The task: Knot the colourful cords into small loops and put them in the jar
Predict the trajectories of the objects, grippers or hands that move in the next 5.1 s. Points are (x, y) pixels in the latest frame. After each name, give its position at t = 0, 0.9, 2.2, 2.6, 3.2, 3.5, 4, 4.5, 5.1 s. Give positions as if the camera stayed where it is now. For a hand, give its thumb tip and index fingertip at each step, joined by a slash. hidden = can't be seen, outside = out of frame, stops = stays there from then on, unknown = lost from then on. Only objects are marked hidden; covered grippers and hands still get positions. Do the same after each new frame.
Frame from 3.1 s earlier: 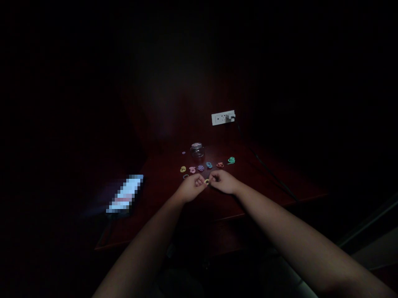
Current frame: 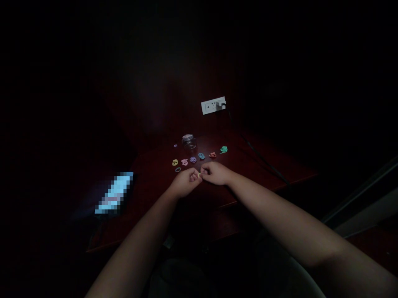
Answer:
left hand: (202, 180)/(199, 180) (203, 181)/(201, 181) (200, 175)/(198, 175) (200, 175)/(197, 175) (199, 175)/(198, 175) (200, 175)/(198, 176) (200, 176)/(199, 175) (199, 173)/(198, 173) (200, 173)/(199, 171)

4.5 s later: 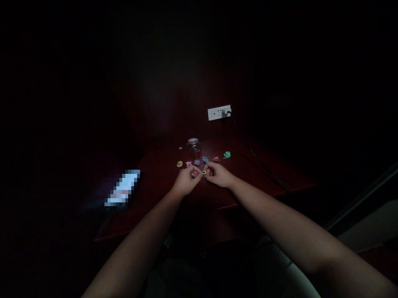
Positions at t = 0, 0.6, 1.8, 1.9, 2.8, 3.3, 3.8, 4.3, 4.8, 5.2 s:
left hand: (203, 176)/(201, 176) (203, 176)/(203, 173) (196, 172)/(195, 174) (198, 173)/(198, 176) (204, 178)/(202, 179) stops

